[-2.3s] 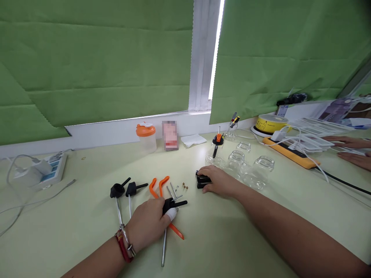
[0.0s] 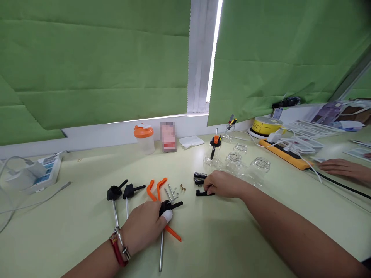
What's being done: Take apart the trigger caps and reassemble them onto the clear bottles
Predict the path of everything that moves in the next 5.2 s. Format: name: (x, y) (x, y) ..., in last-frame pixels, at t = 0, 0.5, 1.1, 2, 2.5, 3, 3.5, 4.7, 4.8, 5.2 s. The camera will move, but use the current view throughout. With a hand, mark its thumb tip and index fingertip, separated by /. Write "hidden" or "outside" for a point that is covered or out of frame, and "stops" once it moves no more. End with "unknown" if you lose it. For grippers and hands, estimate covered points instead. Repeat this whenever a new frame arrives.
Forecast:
black cap with metal spout: (165, 206) (165, 206) (168, 211) (188, 239) (184, 239) (186, 245) (176, 210) (187, 191) (186, 194) (180, 204)
orange trigger lever: (173, 233) (173, 233) (172, 241) (191, 233) (185, 233) (181, 240) (166, 226) (147, 206) (144, 210) (134, 199)
black plunger tube: (203, 193) (201, 192) (201, 183) (206, 187) stops
thin metal pin: (174, 200) (174, 200) (177, 204) (191, 224) (172, 201) (175, 200) hidden hidden hidden hidden
left hand: (168, 210)/(159, 221) (167, 211)/(159, 221) (169, 217)/(161, 226) (177, 251)/(181, 241) (173, 254)/(173, 242) (175, 258)/(179, 242) (173, 222)/(171, 218) (142, 190)/(142, 190) (145, 188)/(140, 180) (176, 222)/(176, 191)
right hand: (211, 191)/(207, 194) (209, 194)/(207, 193) (200, 188)/(199, 178) (182, 214)/(189, 218) (177, 202)/(177, 205) (172, 203)/(172, 199) (178, 217)/(179, 214) (189, 198)/(187, 190) (188, 199)/(186, 191) (181, 214)/(181, 201)

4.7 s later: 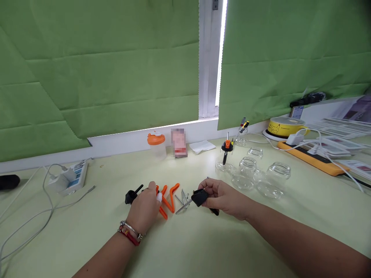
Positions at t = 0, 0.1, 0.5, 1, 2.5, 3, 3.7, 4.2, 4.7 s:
black cap with metal spout: (199, 197) (198, 199) (193, 209) (114, 181) (111, 200) stops
orange trigger lever: (162, 210) (159, 213) (150, 202) stops
black cap with metal spout: (227, 147) (227, 147) (227, 147) hidden (175, 214) (171, 211) (171, 210) (163, 205) (154, 199)
orange trigger lever: (228, 144) (228, 144) (228, 144) hidden (189, 215) (187, 212) (185, 210) (177, 199) (167, 184)
clear bottle: (224, 165) (224, 165) (224, 165) (222, 167) (178, 254) (174, 252) (174, 250) (172, 243) (183, 222)
black plunger tube: (225, 158) (225, 158) (225, 158) (223, 162) (177, 254) (174, 254) (173, 251) (171, 243) (176, 219)
small brass nozzle tip: (228, 132) (228, 132) (228, 132) hidden (203, 200) (203, 198) (202, 196) (197, 196) hidden
left hand: (156, 194)/(156, 195) (159, 193)/(154, 185) (189, 227)/(189, 197) (122, 180)/(116, 185) (182, 227)/(188, 210) (179, 212)/(182, 211) (178, 209)/(182, 210) (168, 199)/(175, 199) (152, 187)/(162, 183)
right hand: (201, 203)/(200, 196) (200, 205)/(199, 196) (194, 220)/(194, 206) (214, 150)/(217, 142) (201, 194)/(207, 206) (200, 194)/(203, 202) (200, 194)/(203, 197) (202, 201)/(202, 208) (200, 194)/(194, 210)

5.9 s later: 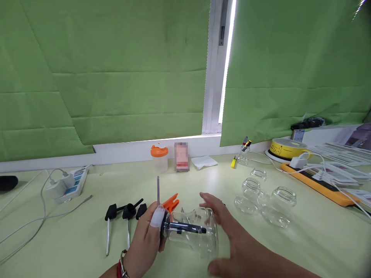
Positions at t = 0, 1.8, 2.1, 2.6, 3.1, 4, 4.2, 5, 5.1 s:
black cap with metal spout: (164, 224) hidden (175, 241) (180, 237) (180, 233) (180, 232) stops
orange trigger lever: (170, 202) hidden outside (194, 270) (192, 265) (192, 263) (192, 262) stops
clear bottle: (197, 232) (264, 212) stops
black plunger tube: (192, 229) (204, 274) (202, 233) (201, 236) (198, 231) (198, 230) stops
right hand: (211, 252)/(199, 211) outside/(204, 268) (204, 231)/(208, 246) (201, 236)/(207, 248) (198, 235)/(194, 230) (199, 235)/(198, 230) (198, 234)/(198, 230) (197, 232)/(195, 228) (198, 233)/(196, 227)

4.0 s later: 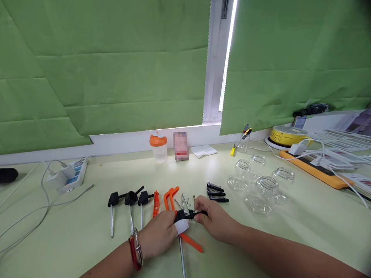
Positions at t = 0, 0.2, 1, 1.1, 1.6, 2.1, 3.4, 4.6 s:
black cap with metal spout: (180, 215) (180, 215) (179, 214) (179, 214) (179, 214) hidden (177, 233) (178, 233)
orange trigger lever: (192, 242) (192, 242) (191, 240) (191, 240) (190, 239) hidden (189, 263) (189, 263)
black plunger tube: (198, 214) (198, 214) (198, 212) (198, 212) (198, 211) (203, 220) (220, 195) (214, 205)
right hand: (198, 218)/(197, 214) (198, 217)/(198, 214) (197, 216)/(195, 211) (197, 216)/(195, 211) (198, 215)/(197, 209) (202, 226)/(203, 222) (220, 198)/(227, 202) (219, 209)/(212, 208)

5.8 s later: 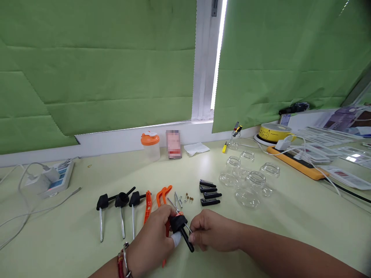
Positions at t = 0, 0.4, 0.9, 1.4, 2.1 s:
black cap with metal spout: (178, 223) (193, 255) (188, 268) (182, 231) (194, 195)
orange trigger lever: (167, 230) (198, 248) (196, 264) (173, 236) (152, 210)
thin metal pin: (188, 229) (196, 240) hidden hidden hidden
left hand: (177, 235)/(178, 228) (179, 263)/(195, 255) outside/(189, 277) unknown
right hand: (190, 243)/(199, 247) (190, 231)/(194, 232) (180, 215)/(180, 220) (177, 210)/(179, 221) (189, 208)/(188, 195)

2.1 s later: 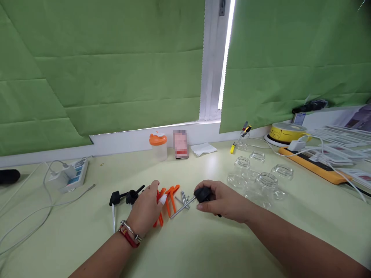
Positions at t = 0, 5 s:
orange trigger lever: (161, 207) (167, 214)
left hand: (160, 195)/(160, 185) (135, 194)/(132, 192)

